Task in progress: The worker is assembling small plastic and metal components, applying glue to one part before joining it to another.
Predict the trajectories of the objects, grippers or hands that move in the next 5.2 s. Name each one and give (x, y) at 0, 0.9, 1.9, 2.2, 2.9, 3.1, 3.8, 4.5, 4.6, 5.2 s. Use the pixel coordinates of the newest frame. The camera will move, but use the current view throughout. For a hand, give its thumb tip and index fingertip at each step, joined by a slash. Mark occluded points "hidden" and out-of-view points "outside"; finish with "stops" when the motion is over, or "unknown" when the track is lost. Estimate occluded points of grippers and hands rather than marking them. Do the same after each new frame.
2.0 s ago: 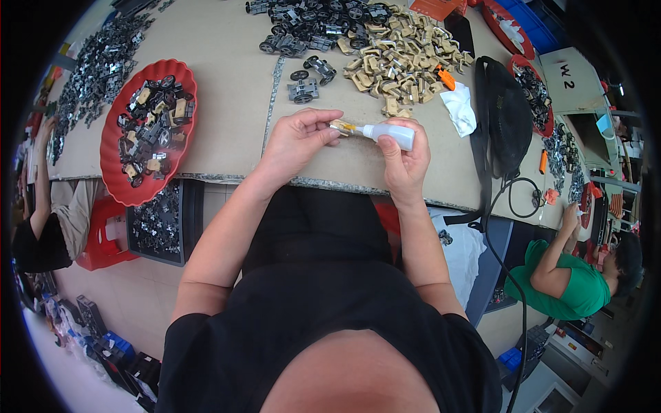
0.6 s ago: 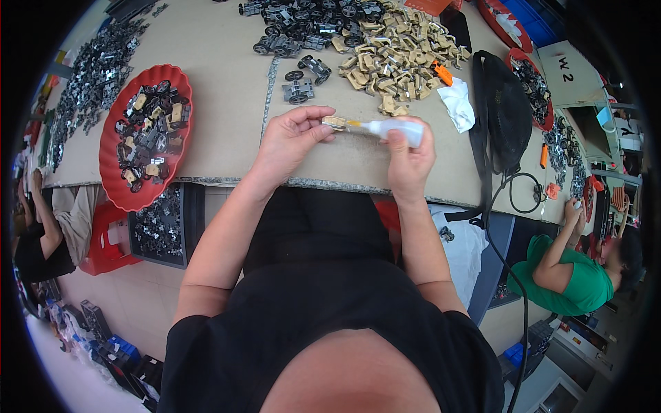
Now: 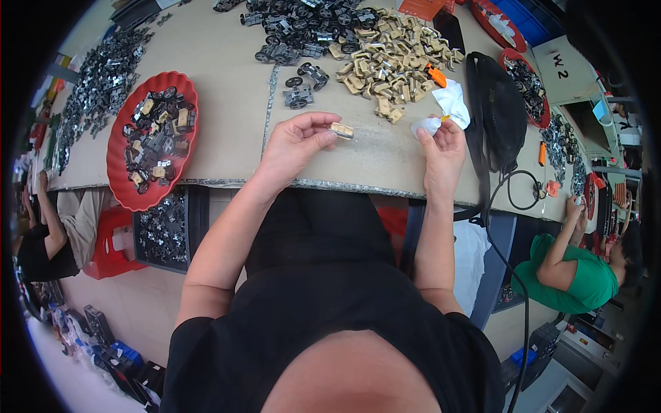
tan and chrome seat piece: (342, 130) (358, 132) (343, 126) (341, 129) (338, 129) (340, 131) (335, 133) stops
dark gray wheeled toy chassis: (299, 96) (299, 96) (329, 128) (327, 132) stops
left hand: (334, 133)/(338, 120) (290, 83)/(284, 69) (326, 139)/(326, 115) (322, 138)/(325, 120) (323, 142)/(323, 117) (326, 143)/(327, 120) (322, 147)/(326, 124) stops
right hand: (427, 128)/(440, 121) (371, 139)/(352, 123) (351, 134)/(343, 116) (349, 140)/(343, 115) (346, 141)/(344, 115) (347, 144)/(343, 117) (344, 140)/(339, 119) (342, 139)/(339, 117) stops

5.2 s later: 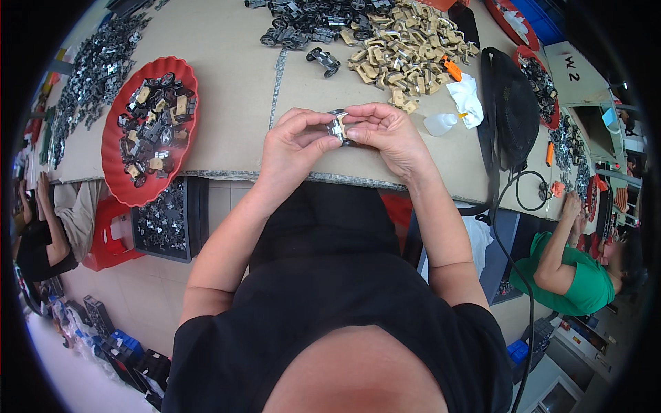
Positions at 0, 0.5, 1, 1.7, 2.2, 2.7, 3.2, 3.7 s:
tan and chrome seat piece: (341, 127) (343, 126) (344, 127) (343, 133) (339, 142) (336, 143) (333, 139) (334, 132)
dark gray wheeled toy chassis: (335, 128) (336, 126) (338, 129) (337, 133) (335, 147) (333, 148) (329, 144) (335, 142)
left hand: (336, 141)/(335, 118) (336, 139)/(335, 116) (337, 141)/(334, 121) (335, 144)/(334, 123) (339, 158)/(339, 132) (332, 164)/(324, 137) (324, 153)/(328, 130) (316, 147)/(319, 138)
right hand: (351, 132)/(347, 110) (353, 130)/(348, 108) (352, 131)/(346, 109) (351, 134)/(343, 117) (343, 142)/(340, 112) (344, 159)/(338, 137) (343, 155)/(336, 137) (347, 134)/(344, 114)

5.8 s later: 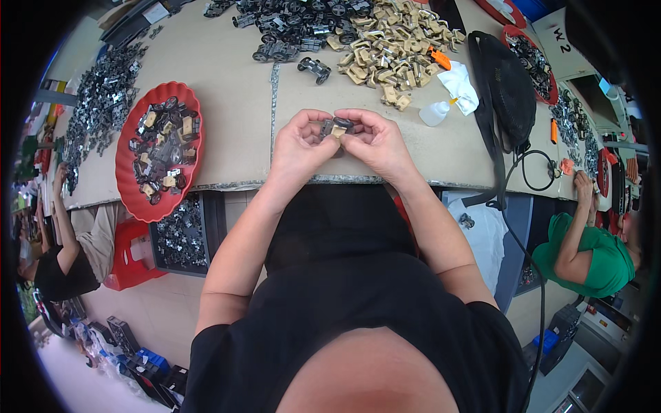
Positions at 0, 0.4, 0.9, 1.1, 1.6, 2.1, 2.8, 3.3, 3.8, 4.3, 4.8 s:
tan and chrome seat piece: (338, 131) (338, 134) (329, 137) (336, 127) (336, 130) (332, 129) (338, 116) (335, 118) (335, 121) (332, 107) (334, 103)
dark gray wheeled toy chassis: (335, 126) (336, 127) (335, 144) (336, 133) (336, 135) (331, 134) (335, 127) (333, 120) (333, 123) (337, 117) (336, 110)
left hand: (335, 136)/(330, 119) (337, 136)/(331, 119) (324, 130)/(336, 129) (322, 125)/(327, 115) (325, 145)/(328, 128) (325, 142)/(329, 127) (320, 131)/(333, 118) (329, 127)/(330, 109) (328, 130)/(330, 109) (325, 113)/(330, 105) (325, 102)/(335, 107)
right hand: (341, 140)/(335, 117) (345, 138)/(338, 116) (345, 149)/(328, 120) (346, 145)/(341, 125) (343, 147)/(341, 130) (337, 146)/(337, 130) (344, 123)/(337, 108) (342, 124)/(337, 104) (343, 126)/(337, 104) (345, 111)/(339, 94) (350, 104)/(340, 96)

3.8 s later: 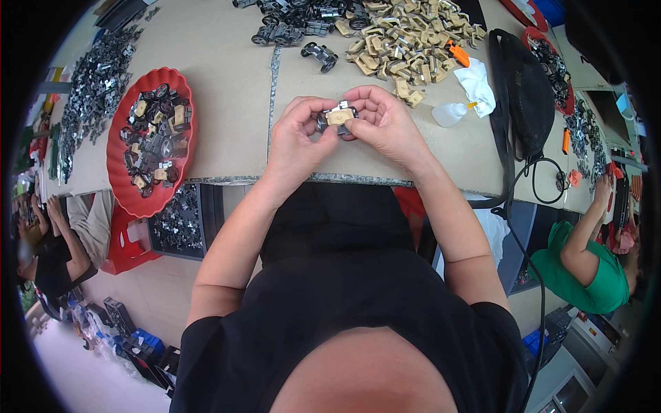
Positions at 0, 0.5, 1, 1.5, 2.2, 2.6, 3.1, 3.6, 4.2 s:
white glue bottle with yellow nozzle: (449, 114) (449, 114) (449, 114) (449, 114) (446, 110) (450, 113) (418, 97) (375, 92) (399, 116)
tan and chrome seat piece: (340, 117) (337, 102) (339, 97) (141, 134) hidden hidden hidden hidden hidden
dark gray wheeled toy chassis: (338, 119) (342, 112) (341, 105) (147, 141) hidden hidden hidden hidden hidden
tan and chrome seat piece: hidden hidden hidden hidden hidden (352, 77) (334, 110) (335, 116) (336, 110)
left hand: (331, 126)/(335, 104) (329, 107)/(335, 99) (330, 96)/(341, 102) (136, 140)/(131, 127) (391, 93)/(411, 86) (359, 89)/(355, 66) (344, 118)/(333, 109) (349, 123)/(350, 105) (333, 118)/(339, 100)
right hand: (349, 124)/(343, 99) (352, 107)/(346, 88) (357, 100)/(346, 89) (376, 127)/(368, 112) (439, 119)/(456, 104) (451, 116)/(451, 97) (427, 99)/(421, 87) (390, 89)/(380, 82) (396, 116)/(400, 102)

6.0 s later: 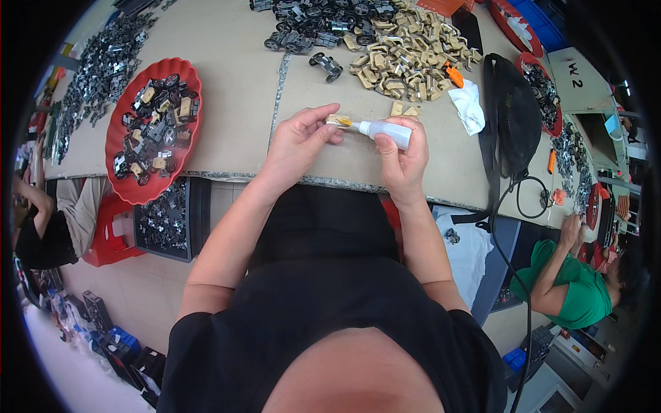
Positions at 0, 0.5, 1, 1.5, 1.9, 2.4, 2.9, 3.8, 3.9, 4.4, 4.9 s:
white glue bottle with yellow nozzle: (387, 132) (387, 129) (387, 129) (440, 115) (442, 126) stops
tan and chrome seat piece: (338, 121) (337, 118) (334, 115) (338, 115) (357, 123) (386, 137) (399, 121) (356, 103) (350, 104) (343, 112) (346, 116)
dark gray wheeled toy chassis: (326, 66) (326, 66) (326, 66) (326, 66) (326, 66) (326, 66) (326, 66) (318, 95) (321, 98) (334, 111) (334, 115)
left hand: (334, 125)/(337, 106) (334, 122)/(337, 104) (331, 121)/(334, 103) (332, 119)/(336, 105) (349, 124)/(353, 114) (375, 139)/(384, 125) (314, 64)/(338, 44) (323, 106)/(331, 83) (324, 112)/(328, 90) (334, 127)/(335, 101) (339, 129)/(337, 103)
right hand: (375, 133)/(387, 123) (375, 129)/(389, 120) (374, 130)/(388, 121) (433, 117)/(447, 108) (434, 128)/(448, 119) (406, 142)/(376, 128) (417, 122)/(388, 117) (363, 111)/(360, 94) (355, 115)/(354, 94) (351, 124)/(348, 101) (355, 128)/(352, 103)

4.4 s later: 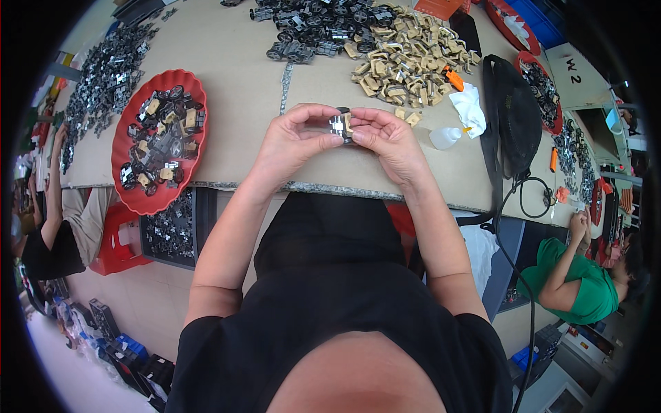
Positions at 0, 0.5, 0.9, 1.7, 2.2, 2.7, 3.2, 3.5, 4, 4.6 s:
tan and chrome seat piece: (347, 124) (350, 127) (349, 130) (342, 131) (340, 133) (333, 146) (330, 145) (331, 146) (343, 133) (335, 136)
dark gray wheeled toy chassis: (338, 124) (339, 128) (341, 131) (336, 132) (335, 137) (329, 151) (329, 150) (330, 151) (342, 124) (333, 128)
left hand: (338, 139)/(339, 113) (343, 141)/(341, 115) (345, 146)/(343, 119) (339, 144)/(335, 121) (334, 147)/(330, 130) (319, 156)/(326, 138) (322, 155)/(324, 141) (324, 155)/(324, 141) (321, 146)/(334, 133) (330, 142)/(333, 115)
right hand: (355, 136)/(351, 112) (359, 139)/(355, 114) (361, 138)/(355, 114) (350, 141)/(345, 121) (337, 158)/(338, 131) (339, 164)/(334, 142) (340, 161)/(337, 144) (340, 162)/(337, 143) (341, 138)/(338, 122) (339, 143)/(336, 124)

